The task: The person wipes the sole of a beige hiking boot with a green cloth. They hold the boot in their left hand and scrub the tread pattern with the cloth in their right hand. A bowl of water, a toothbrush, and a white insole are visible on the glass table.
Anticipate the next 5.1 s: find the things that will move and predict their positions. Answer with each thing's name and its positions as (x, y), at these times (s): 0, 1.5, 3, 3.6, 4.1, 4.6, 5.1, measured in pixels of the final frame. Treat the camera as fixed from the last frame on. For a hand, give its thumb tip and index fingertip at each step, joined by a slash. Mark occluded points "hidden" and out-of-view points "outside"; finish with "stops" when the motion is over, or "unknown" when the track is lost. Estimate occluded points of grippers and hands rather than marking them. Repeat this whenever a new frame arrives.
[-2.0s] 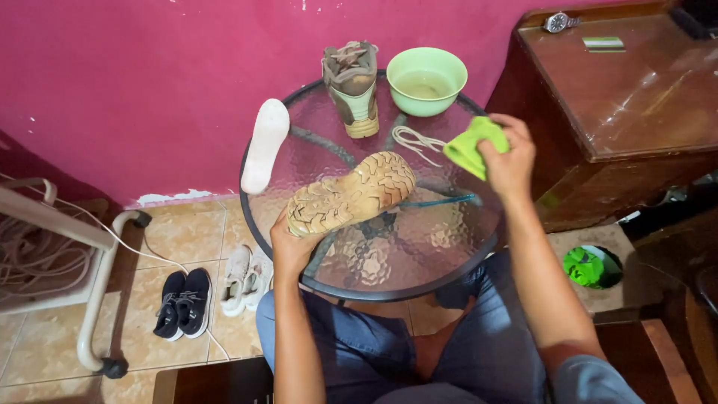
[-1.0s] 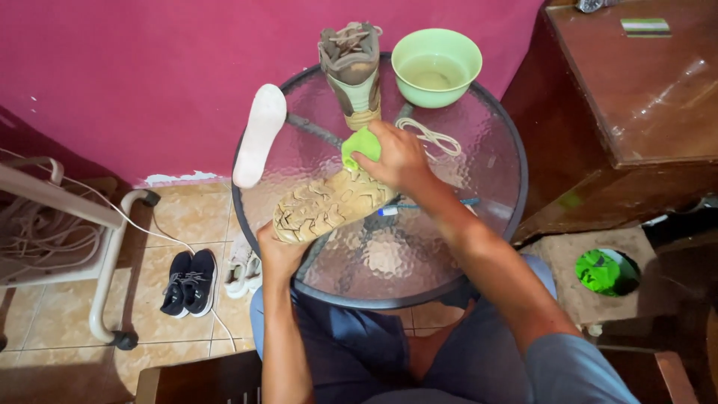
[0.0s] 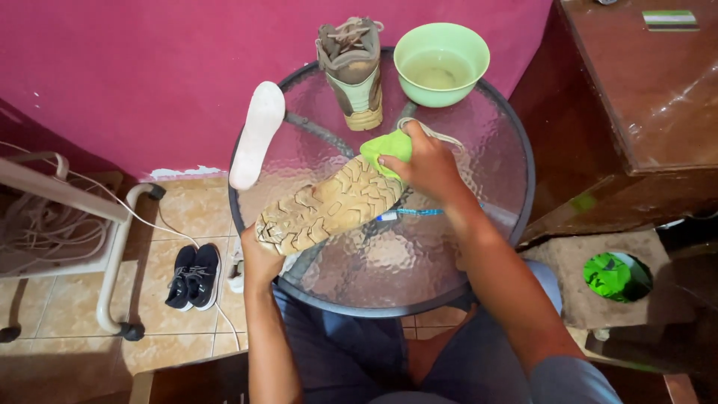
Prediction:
beige hiking boot: (329, 206) (326, 207) (313, 198) (312, 202) (319, 205) (320, 208) (320, 201)
green cloth: (386, 151) (395, 142) (395, 162) (388, 167) (371, 150) (334, 192) (367, 168)
left hand: (304, 233)/(290, 224) (303, 239)/(270, 212) (292, 225)/(220, 195) (288, 253)/(247, 191) (327, 258)/(298, 187) (324, 249)/(301, 182) (317, 223)/(308, 179)
right hand: (380, 162)/(402, 134) (397, 154)/(401, 123) (394, 164)/(378, 131) (383, 169)/(373, 141) (379, 169)/(369, 137) (358, 213)/(329, 196) (385, 179)/(365, 151)

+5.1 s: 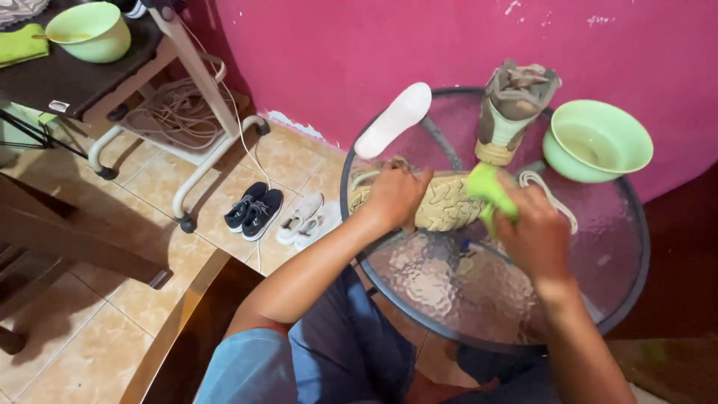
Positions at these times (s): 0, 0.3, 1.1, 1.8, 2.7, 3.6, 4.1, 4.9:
beige hiking boot: (424, 200) (423, 197) (430, 193) (428, 192) (425, 190) (432, 186) stops
green cloth: (489, 192) (478, 181) (501, 195) (497, 200) (482, 221) (474, 212) (470, 202) (488, 202)
right hand: (499, 210)/(497, 177) (479, 208)/(471, 175) (501, 214)/(494, 189) (494, 209)/(495, 192) (478, 235)/(477, 223) (476, 225)/(468, 207) (469, 222)/(462, 207) (477, 211)/(476, 196)

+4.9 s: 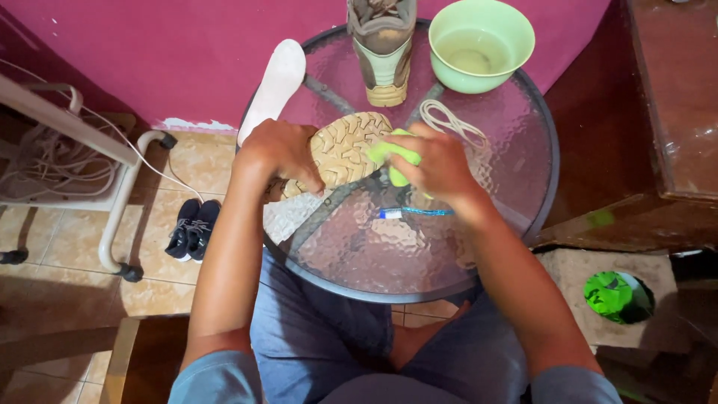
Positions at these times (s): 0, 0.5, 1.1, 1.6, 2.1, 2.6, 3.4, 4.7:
beige hiking boot: (325, 158) (329, 153) (332, 158) (331, 157) (333, 159) (331, 156) (310, 171) (308, 161)
green cloth: (394, 154) (388, 148) (377, 139) (373, 156) (378, 153) (376, 174) (373, 158) (362, 154)
left hand: (320, 200)/(310, 151) (327, 197)/(311, 148) (332, 194)/(313, 150) (331, 194)/(312, 151) (333, 198)/(315, 154) (332, 200)/(310, 157) (331, 266)/(264, 183) (305, 190)/(271, 156)
right hand: (386, 167)/(380, 152) (382, 160)/(376, 147) (377, 145)/(371, 124) (382, 168)/(364, 151) (378, 165)/(370, 156) (376, 185)/(373, 185) (376, 160)/(369, 134) (379, 160)/(360, 139)

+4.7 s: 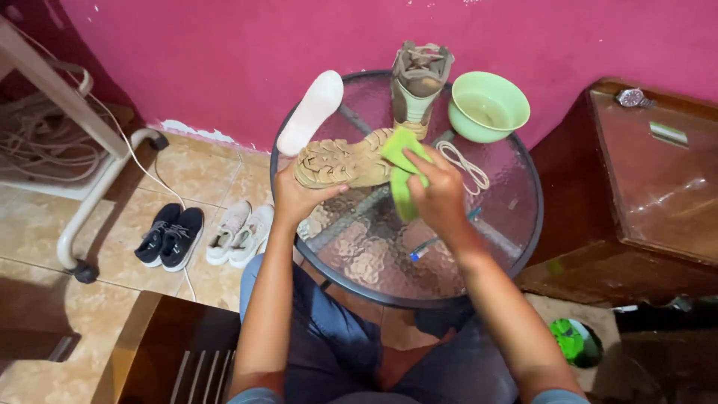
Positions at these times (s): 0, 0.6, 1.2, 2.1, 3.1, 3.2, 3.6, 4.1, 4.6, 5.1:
beige hiking boot: (355, 164) (354, 163) (350, 174) (367, 179) (353, 182) (364, 178) (372, 176) stops
green cloth: (403, 166) (387, 164) (380, 155) (311, 187) (357, 161) (342, 185) (323, 185) (335, 186) (346, 162) (329, 181)
left hand: (346, 189)/(320, 155) (349, 184)/(326, 156) (352, 206)/(327, 160) (347, 217)/(326, 184) (355, 208)/(332, 178) (344, 200)/(329, 183) (342, 208)/(326, 186) (349, 211)/(327, 188) (355, 212)/(334, 181) (350, 215)/(331, 186)
right hand: (415, 173)/(406, 153) (400, 178)/(391, 175) (398, 163)/(394, 151) (308, 169)/(319, 163) (360, 139)/(357, 137) (335, 196)/(329, 158) (321, 173)/(324, 156) (324, 195)/(332, 159) (344, 147)/(350, 143) (321, 170)/(333, 162)

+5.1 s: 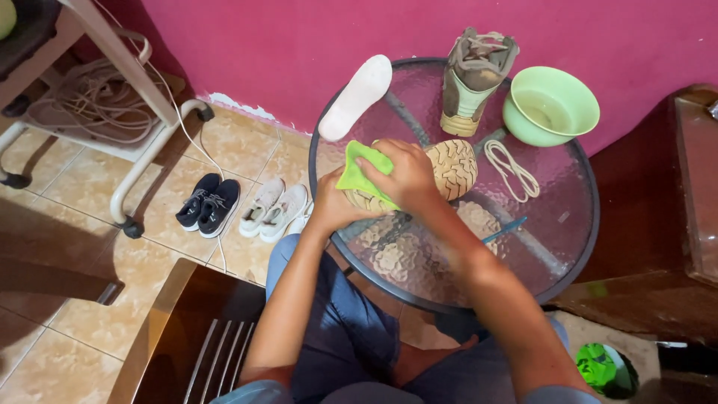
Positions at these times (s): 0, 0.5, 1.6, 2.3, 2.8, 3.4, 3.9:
beige hiking boot: (411, 178) (412, 176) (401, 162) (412, 165) (406, 163) (413, 166) (421, 172)
green cloth: (366, 173) (373, 189) (409, 173) (407, 177) (429, 170) (438, 173) (398, 201)
left hand: (383, 211)/(367, 178) (385, 206)/(371, 176) (390, 194)/(372, 164) (388, 198)/(374, 166) (388, 190)/(373, 161) (394, 198)/(377, 165) (385, 198)/(371, 184)
right hand: (359, 161)/(371, 154) (377, 201)/(364, 184) (405, 173)/(422, 133) (396, 177)/(425, 137) (437, 171)/(439, 145) (438, 168)/(455, 149) (390, 212)/(383, 205)

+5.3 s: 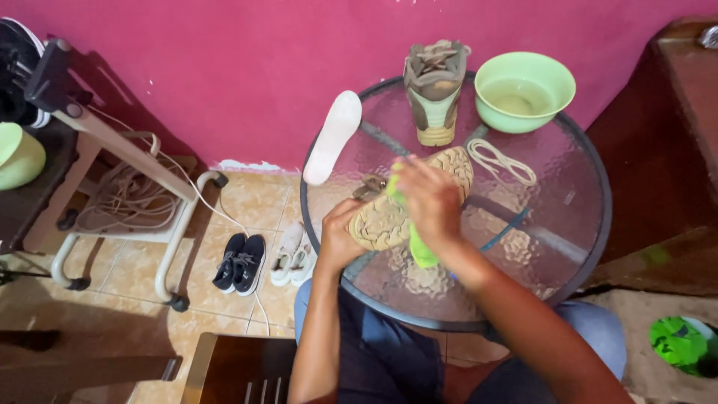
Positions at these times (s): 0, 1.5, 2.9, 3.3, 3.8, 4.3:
green cloth: (411, 222) (383, 225) (379, 229) (385, 231) (387, 243) (391, 228)
right hand: (396, 187)/(393, 185) (367, 193)/(365, 180) (361, 205)/(364, 192) (360, 215)/(367, 193) (357, 242)/(359, 209) (381, 198)/(373, 190)

